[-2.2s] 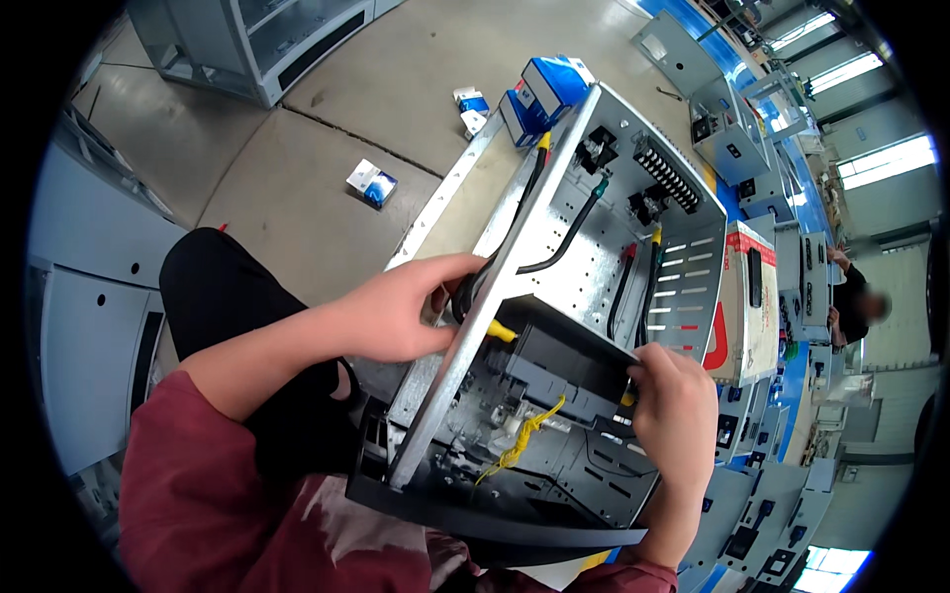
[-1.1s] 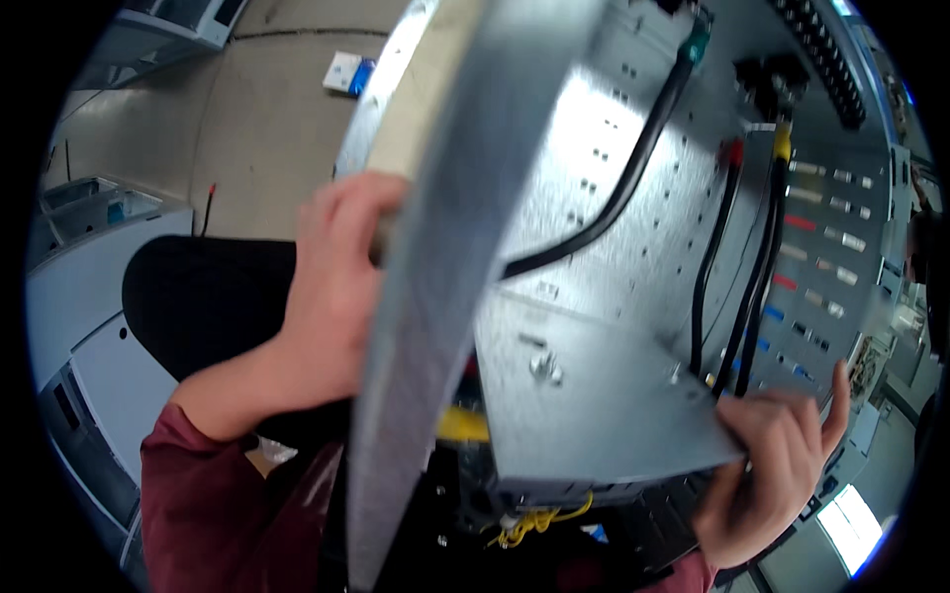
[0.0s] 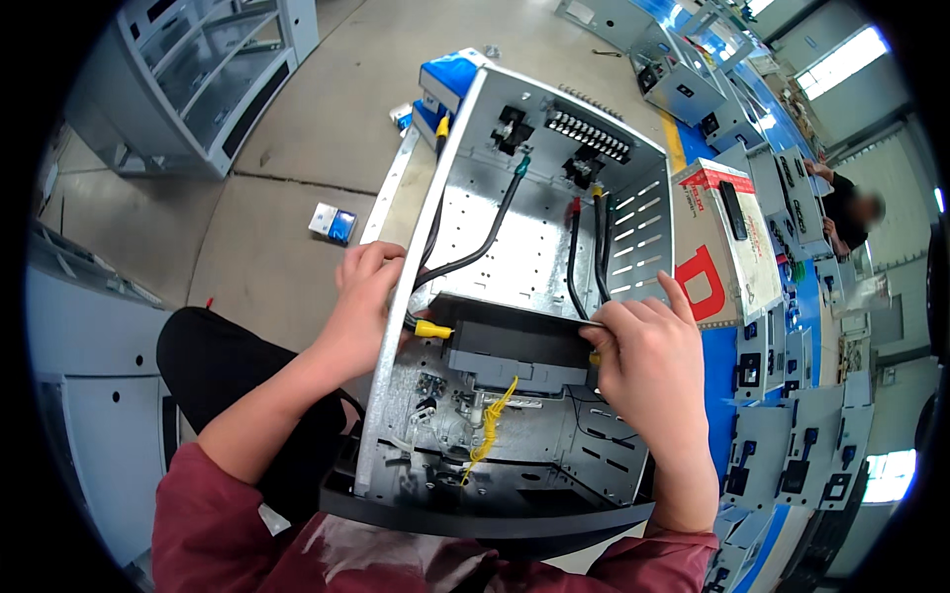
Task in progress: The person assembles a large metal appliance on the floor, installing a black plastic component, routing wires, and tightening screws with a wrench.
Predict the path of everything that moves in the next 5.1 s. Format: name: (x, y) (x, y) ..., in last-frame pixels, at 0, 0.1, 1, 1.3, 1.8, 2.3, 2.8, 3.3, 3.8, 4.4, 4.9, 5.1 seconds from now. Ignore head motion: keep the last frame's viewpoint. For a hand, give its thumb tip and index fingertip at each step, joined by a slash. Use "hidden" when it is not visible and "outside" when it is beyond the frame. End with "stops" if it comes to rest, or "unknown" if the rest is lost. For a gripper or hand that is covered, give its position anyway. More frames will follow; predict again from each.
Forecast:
black and grey circuit breaker with mounting plate and cables: (517, 348) (514, 345) (545, 338) (541, 344) (512, 329) (520, 344) (517, 354) (534, 312) (501, 307) stops
left hand: (422, 317)/(414, 264) (421, 317)/(416, 256) (440, 344)/(435, 256) (434, 344)/(436, 261) (431, 339)/(427, 285) (422, 345)/(418, 263) (414, 344)/(424, 263) (425, 335)/(409, 256) (309, 526)/(319, 528) (372, 585)/(379, 588) outside outside
right hand: (599, 328)/(613, 334) (599, 325)/(610, 326) (611, 319)/(611, 313) (604, 328)/(610, 325) (516, 454)/(497, 442) (533, 461)/(514, 448) (558, 458)/(557, 436) (650, 273)/(666, 241) (631, 266)/(632, 253) (522, 398)/(531, 394) (496, 404)/(503, 396) (501, 392)/(504, 384)

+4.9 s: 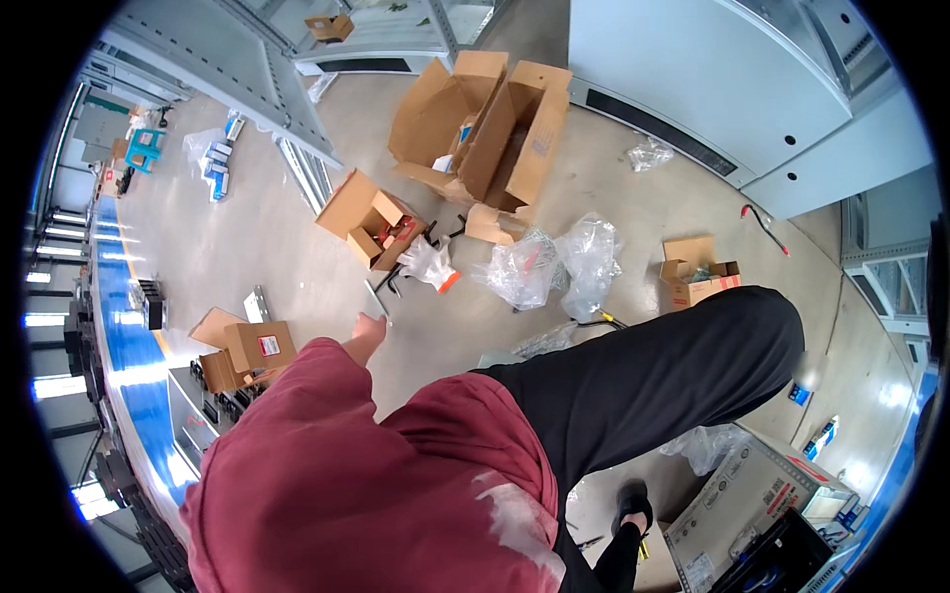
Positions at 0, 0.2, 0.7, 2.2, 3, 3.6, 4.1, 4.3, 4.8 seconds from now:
black and grey circuit breaker with mounting plate and cables: (793, 566) (793, 566) (793, 566) (793, 566) (793, 566) (770, 579) (777, 584) (778, 585) (788, 582)
square metal shaft: (377, 299) (357, 294) hidden hidden hidden hidden (822, 580) (815, 577) (802, 587)
left hand: (385, 321)/(368, 322) (390, 303)/(381, 309) (394, 322)/(404, 301) (816, 542)/(825, 534) (802, 527)/(829, 525) (789, 540)/(801, 549) (788, 558)/(803, 547) (790, 559)/(805, 543) (797, 562)/(812, 542)
right hand: (638, 502)/(639, 505) (669, 521)/(668, 520) outside outside outside outside outside outside/(767, 592) outside

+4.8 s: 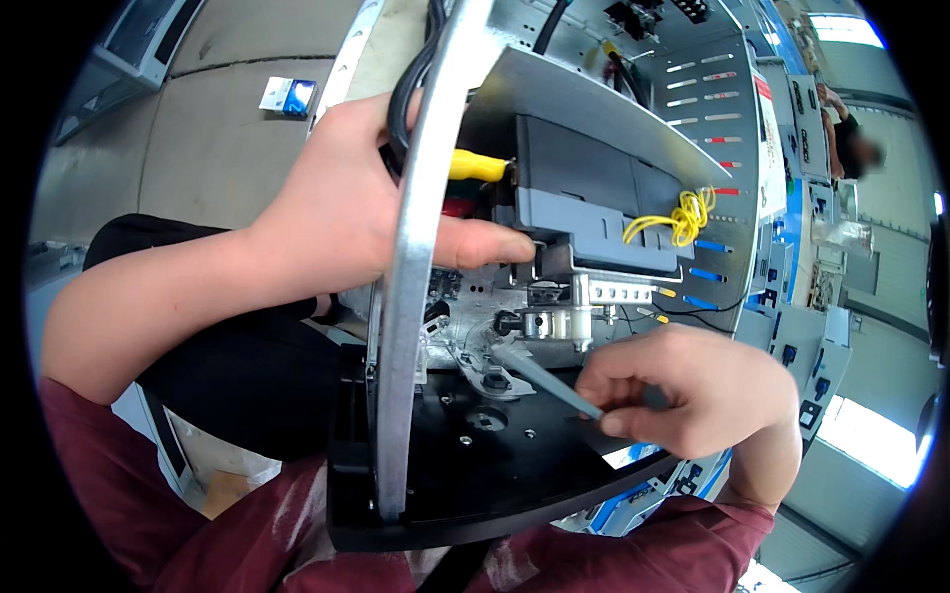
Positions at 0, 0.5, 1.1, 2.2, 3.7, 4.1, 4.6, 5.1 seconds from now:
black and grey circuit breaker with mounting plate and cables: (597, 196) (626, 195) (619, 198) (578, 240) (523, 241) (528, 237) (528, 237) (529, 269)
square metal shaft: (557, 388) (628, 416) (669, 453) hidden (572, 309) (569, 310) (570, 336) (580, 353)
left hand: (494, 262)/(461, 139) (522, 244)/(479, 140) (533, 257)/(465, 125) (442, 271)/(473, 122) (560, 66)/(561, 85) (595, 88)/(617, 72) (480, 19)/(520, 72) (433, 185)/(519, 92)
right hand: (624, 428)/(602, 412) (667, 477)/(643, 466) (701, 517)/(679, 502) (506, 474)/(502, 453) (591, 280)/(614, 271) (606, 283)/(607, 272) (607, 294)/(620, 289) (615, 305)/(629, 302)

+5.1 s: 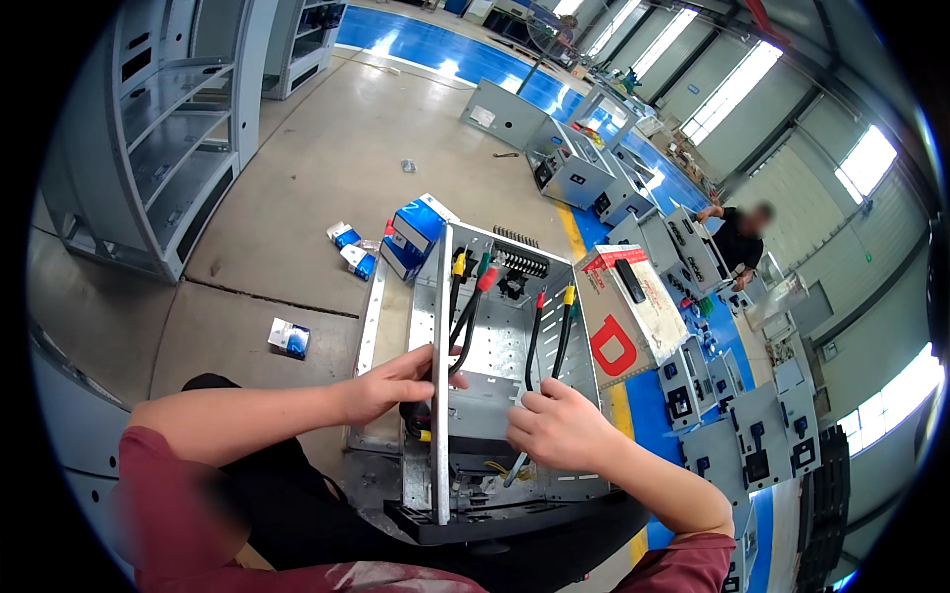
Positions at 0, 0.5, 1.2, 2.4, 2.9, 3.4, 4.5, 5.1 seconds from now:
black and grey circuit breaker with mounting plate and cables: (479, 427) (483, 422) (491, 420) (492, 395) (484, 402) (471, 381) (486, 364) (491, 363)
square metal shaft: (518, 466) (519, 450) (534, 433) hidden hidden (498, 414) (478, 435) (478, 462)
left hand: (438, 399)/(461, 355) (443, 408)/(493, 348) (459, 381)/(488, 325) (442, 383)/(486, 348) (428, 398)/(447, 332) (426, 344)/(439, 333) (443, 276)/(443, 285) (444, 287)/(437, 296)
right hand: (527, 438)/(534, 434) (519, 426)/(536, 424) (530, 406)/(546, 402) (534, 418)/(540, 412) (532, 416)/(537, 413) (502, 392)/(518, 387) (482, 442)/(486, 447) (478, 475)/(478, 491)

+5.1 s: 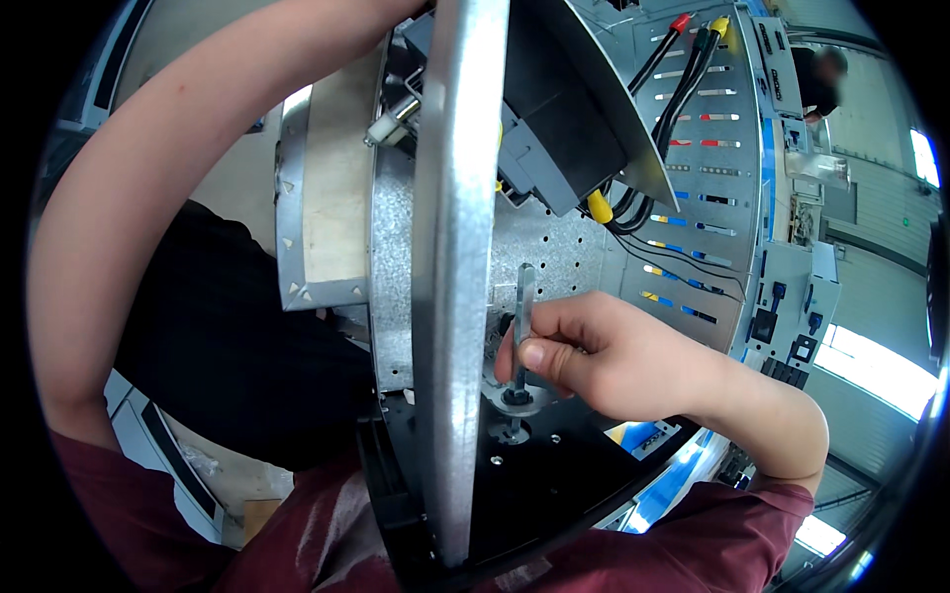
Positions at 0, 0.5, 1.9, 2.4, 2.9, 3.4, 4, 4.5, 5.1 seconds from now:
black and grey circuit breaker with mounting plate and cables: (561, 111) (554, 118) (507, 112) (584, 184) (581, 220) (579, 225) (576, 193) (547, 169) (559, 157)
square metal shaft: (522, 326) (528, 329) (516, 379) stops
left hand: outside outside outside (476, 52)/(464, 68) (458, 82)/(459, 129) (407, 104)/(419, 128) (396, 37)/(396, 71) (426, 54)/(427, 80) (435, 43)/(412, 70)
right hand: (520, 355)/(515, 378) (518, 350)/(523, 359) (603, 148)/(611, 108) (675, 202)/(670, 172) (679, 188)/(674, 164) (673, 202)/(688, 198) (678, 193)/(667, 173) (716, 453)/(730, 447) (449, 428)/(489, 402)

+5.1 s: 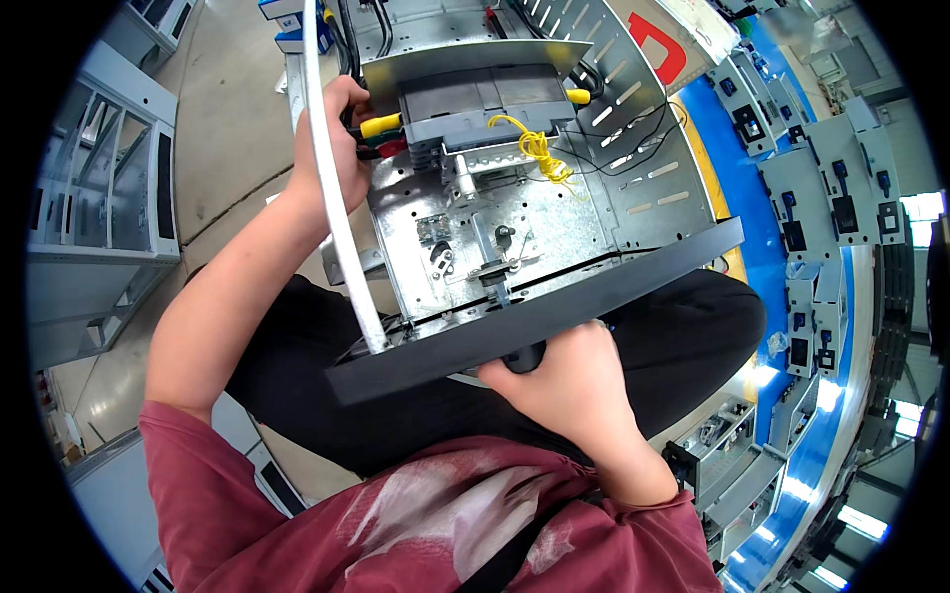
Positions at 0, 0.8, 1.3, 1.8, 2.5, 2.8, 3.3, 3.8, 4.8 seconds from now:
black and grey circuit breaker with mounting plate and cables: (482, 107) (493, 113) (497, 123) (494, 121) (496, 121) (500, 124) (496, 131) (485, 129) (498, 137)
black and blue rotary handle: (522, 356) hidden hidden hidden (573, 366) (554, 386) hidden hidden hidden
left hand: (359, 84)/(356, 105) (364, 98)/(370, 115) (365, 108)/(369, 125) (359, 105)/(354, 128) (365, 106)/(361, 127) (370, 110)/(367, 125) (363, 110)/(354, 78) (365, 140)/(369, 99) (341, 139)/(352, 104)
right hand: (483, 354)/(523, 329) (495, 371)/(491, 366) (500, 376)/(527, 374) (481, 375)/(495, 359) (514, 369)/(517, 346) (504, 379)/(534, 338) (749, 302)/(737, 229) (578, 67)/(562, 64) (582, 72)/(565, 73)

